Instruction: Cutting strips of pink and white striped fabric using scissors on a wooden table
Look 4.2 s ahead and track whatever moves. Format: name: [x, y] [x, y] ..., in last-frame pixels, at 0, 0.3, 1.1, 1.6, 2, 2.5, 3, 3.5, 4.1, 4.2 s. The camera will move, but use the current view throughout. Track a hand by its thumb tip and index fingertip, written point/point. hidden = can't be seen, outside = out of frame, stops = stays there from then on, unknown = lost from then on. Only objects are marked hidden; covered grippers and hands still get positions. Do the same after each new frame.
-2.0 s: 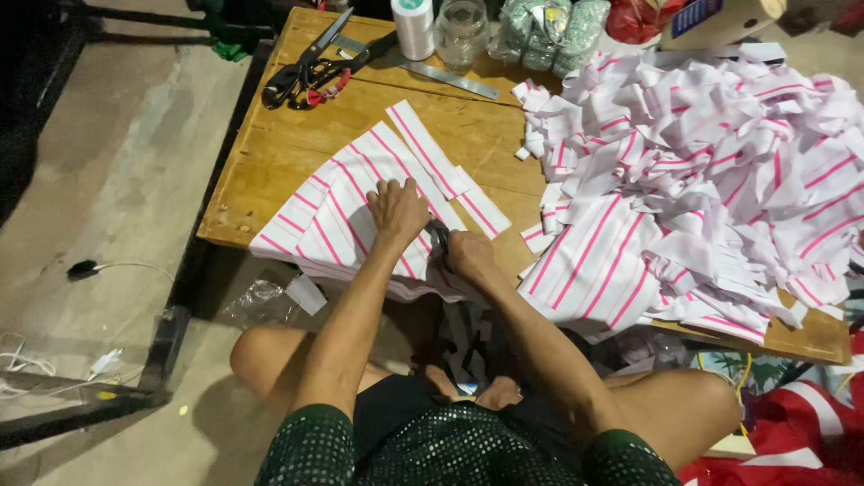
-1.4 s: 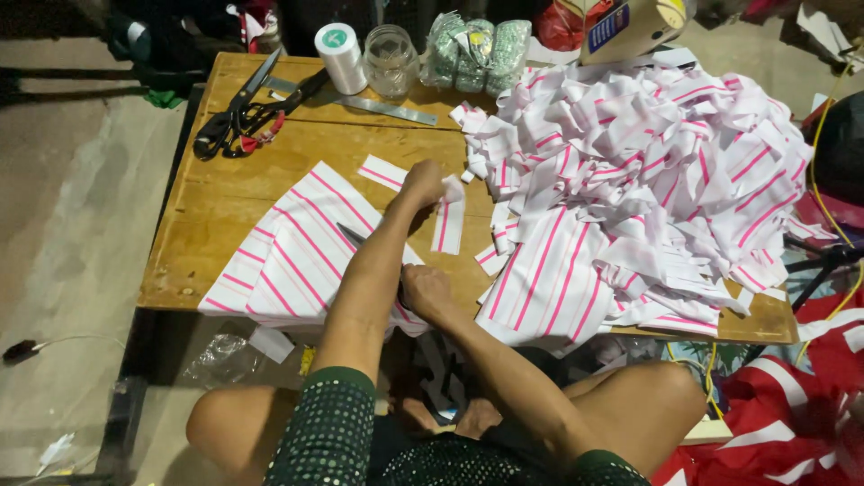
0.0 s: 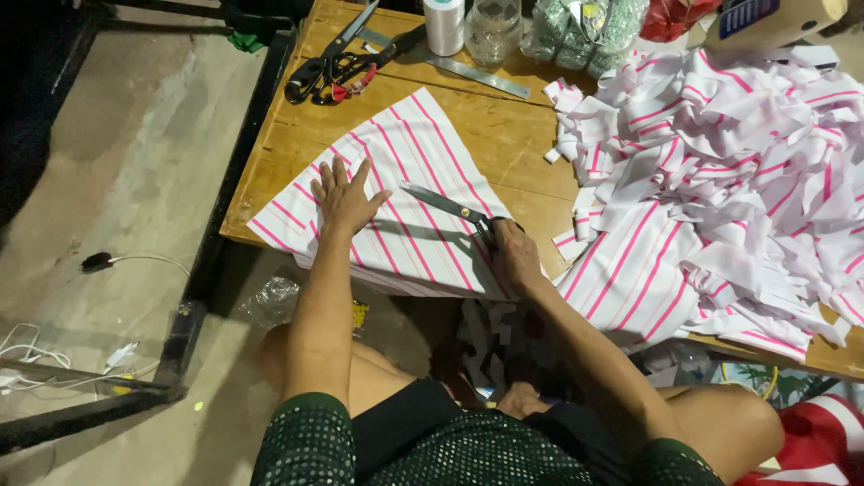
large black-handled scissors: [466, 215] [452, 190] [511, 223] [564, 329] [545, 302] [539, 295] [529, 284] [518, 274] [510, 265] [508, 265]
pink-striped white fabric sheet: [391, 203] [387, 183] [380, 182] stops
left hand: [389, 192]/[366, 161] [380, 157]/[358, 130] [472, 250]/[453, 205] [481, 246]/[452, 203] [481, 248]/[453, 206] [481, 251]/[453, 206] [484, 255]/[454, 209] [486, 264]/[455, 214] [487, 272]/[456, 217] [487, 273]/[456, 217]
right hand: [493, 236]/[494, 232] [479, 209]/[480, 205] [498, 260]/[520, 265] [570, 361]/[587, 382] [552, 332]/[566, 351] [542, 326]/[558, 344] [532, 316]/[549, 334] [518, 312]/[535, 327] [507, 299]/[518, 315] [508, 291]/[519, 307]

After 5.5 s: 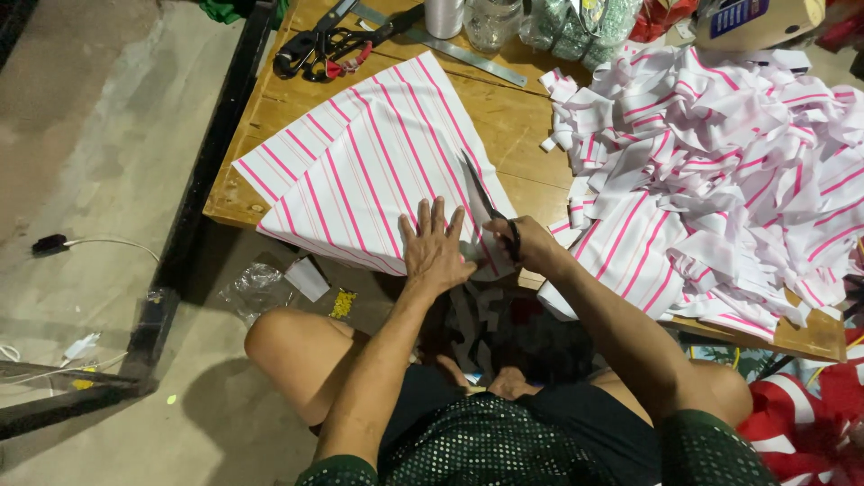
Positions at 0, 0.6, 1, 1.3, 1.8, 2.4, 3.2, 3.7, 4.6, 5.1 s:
large black-handled scissors: [487, 204] [480, 191] [472, 176] [468, 161] [467, 180] [493, 235] [481, 215] [474, 205] [466, 185] [461, 171]
pink-striped white fabric sheet: [378, 170] [378, 170] [378, 170] [378, 170] [377, 181] [389, 214] [392, 207] stops
left hand: [472, 266]/[461, 208] [483, 264]/[461, 209] [485, 264]/[459, 215] [482, 263]/[459, 223] [483, 286]/[467, 250] [459, 212]/[437, 164] [457, 213]/[437, 164] [457, 214]/[436, 166] [455, 212]/[435, 165] [448, 212]/[435, 165]
right hand: [484, 224]/[495, 242] [476, 210]/[487, 221] [467, 197]/[477, 207] [460, 174]/[471, 189] [460, 203]/[472, 214] [483, 260]/[501, 276] [477, 236]/[488, 252] [468, 223]/[481, 238] [453, 199]/[466, 214] [456, 190]/[464, 202]

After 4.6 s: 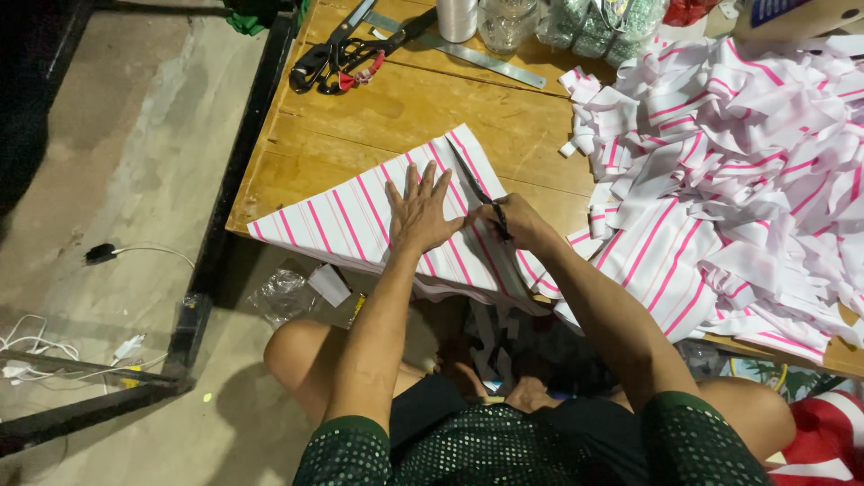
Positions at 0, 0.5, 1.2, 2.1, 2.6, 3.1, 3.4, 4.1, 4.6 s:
large black-handled scissors: [479, 192] [476, 176] [436, 205] [433, 201] [467, 196] [533, 215] [559, 262] [579, 310] [570, 290]
pink-striped white fabric sheet: [398, 227] [398, 227] [398, 227] [398, 227] [403, 218] [394, 181] [394, 170] stops
left hand: [467, 220]/[447, 171] [461, 219]/[448, 172] [501, 212]/[507, 177] [633, 142]/[651, 114] [443, 222]/[417, 188] [429, 147]/[402, 120] [425, 135]/[399, 107] [507, 248]/[475, 210] [512, 252]/[477, 209]
right hand: [466, 206]/[480, 221] [471, 195]/[479, 207] [471, 238]/[478, 242] [463, 239]/[462, 240] [486, 231]/[491, 224] [552, 271]/[554, 264] [567, 304]/[580, 309] [580, 339]/[596, 351] [585, 326]/[594, 341]

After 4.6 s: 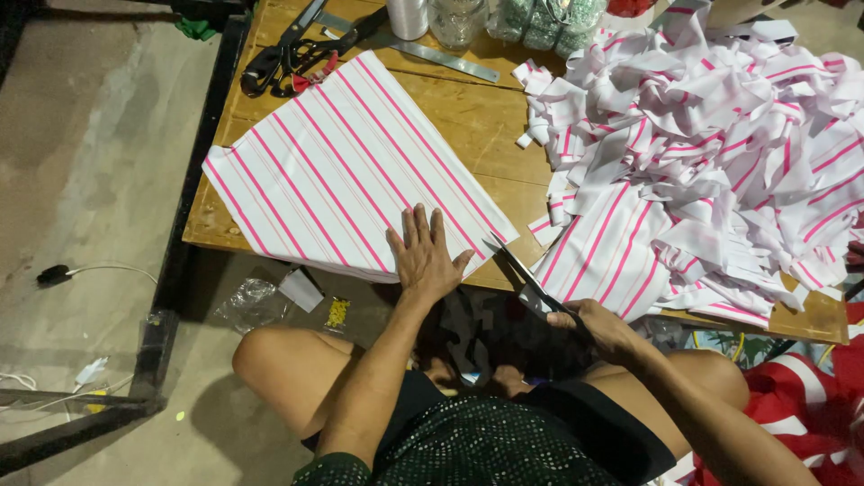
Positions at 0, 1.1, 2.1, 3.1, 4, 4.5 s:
large black-handled scissors: [532, 283] [526, 284] [509, 267] [493, 250] [476, 226] [461, 209]
left hand: [472, 252]/[436, 211] [475, 258]/[436, 213] [477, 268]/[439, 220] [477, 273]/[445, 224] [462, 284]/[452, 226] [468, 283]/[452, 229]
right hand: [548, 318]/[558, 331] [537, 322]/[551, 336] [512, 306]/[528, 317] [498, 279]/[515, 292] [480, 252]/[494, 263] [464, 234]/[481, 245]

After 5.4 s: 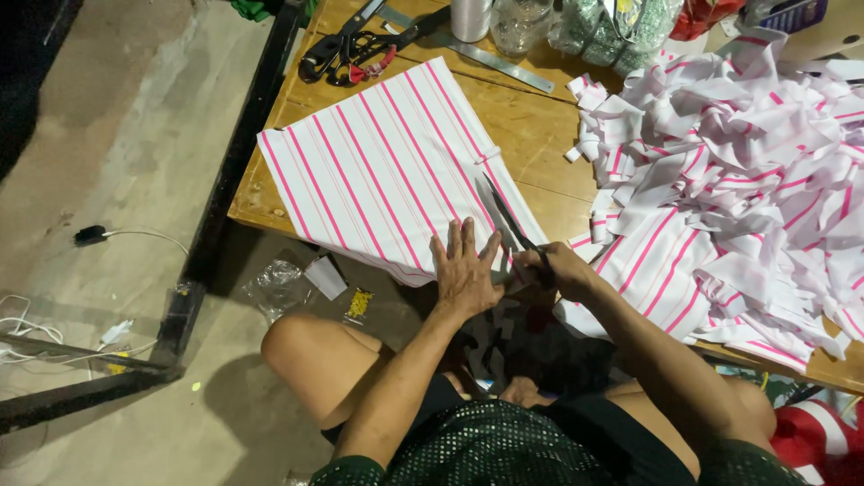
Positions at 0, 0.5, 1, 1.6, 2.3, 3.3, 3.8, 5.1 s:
large black-handled scissors: [512, 225] [495, 192] [487, 179] [481, 167] [471, 153] [464, 144] [491, 197] [487, 190]
pink-striped white fabric sheet: [398, 180] [398, 180] [398, 180] [398, 180] [398, 180] [390, 190] [409, 223] [415, 213]
left hand: [500, 289]/[498, 233] [508, 281]/[498, 234] [506, 281]/[495, 239] [502, 283]/[495, 238] [497, 286]/[492, 247] [497, 307]/[496, 270] [467, 206]/[463, 177] [466, 191]/[447, 157]
right hand: [514, 257]/[527, 269] [491, 211]/[501, 225] [483, 199]/[494, 213] [475, 185]/[489, 199] [468, 174]/[480, 187] [460, 172]/[474, 184] [482, 222]/[499, 235] [480, 211]/[497, 227]

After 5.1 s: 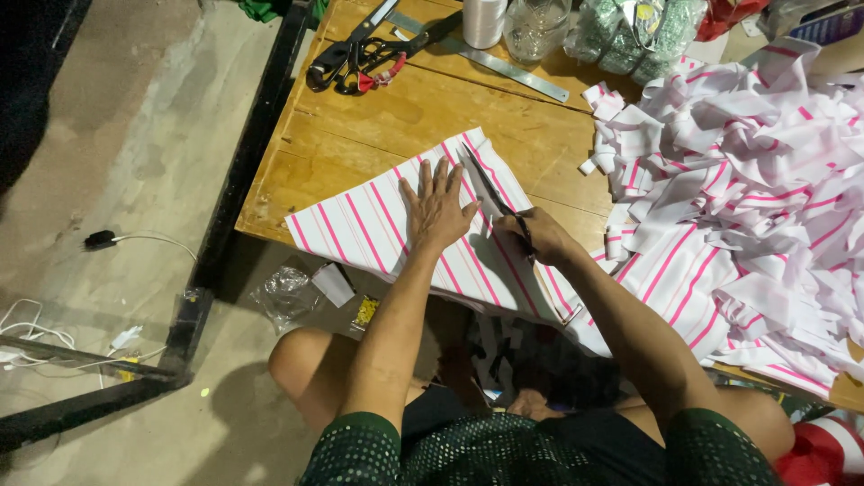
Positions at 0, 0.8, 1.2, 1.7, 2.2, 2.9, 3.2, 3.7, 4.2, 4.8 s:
large black-handled scissors: [499, 201] [495, 193] [491, 183] [501, 203] [478, 238] [437, 198] [460, 218] [520, 196] [508, 199] [584, 271]
pink-striped white fabric sheet: [425, 239] [425, 239] [425, 239] [425, 239] [425, 239] [425, 239] [425, 239] [438, 231] [424, 191] [425, 185]
pink-striped fabric strip: [524, 213] [524, 213] [524, 213] [524, 213] [526, 210] [786, 105] hidden hidden hidden hidden
left hand: [478, 203]/[459, 167] [475, 205]/[457, 168] [477, 207]/[457, 167] [452, 189]/[438, 161] [501, 196]/[504, 175] [723, 115]/[739, 89] [574, 164]/[576, 142] [468, 228]/[443, 189] [449, 172]/[427, 137] [483, 220]/[465, 188]
right hand: [492, 224]/[509, 239] [494, 215]/[505, 230] [487, 203]/[499, 216] [506, 227]/[499, 232] [492, 248]/[497, 249] [473, 243]/[479, 246] [477, 237]/[483, 239] [538, 238]/[540, 231] [534, 236]/[537, 227] [590, 311]/[608, 323]

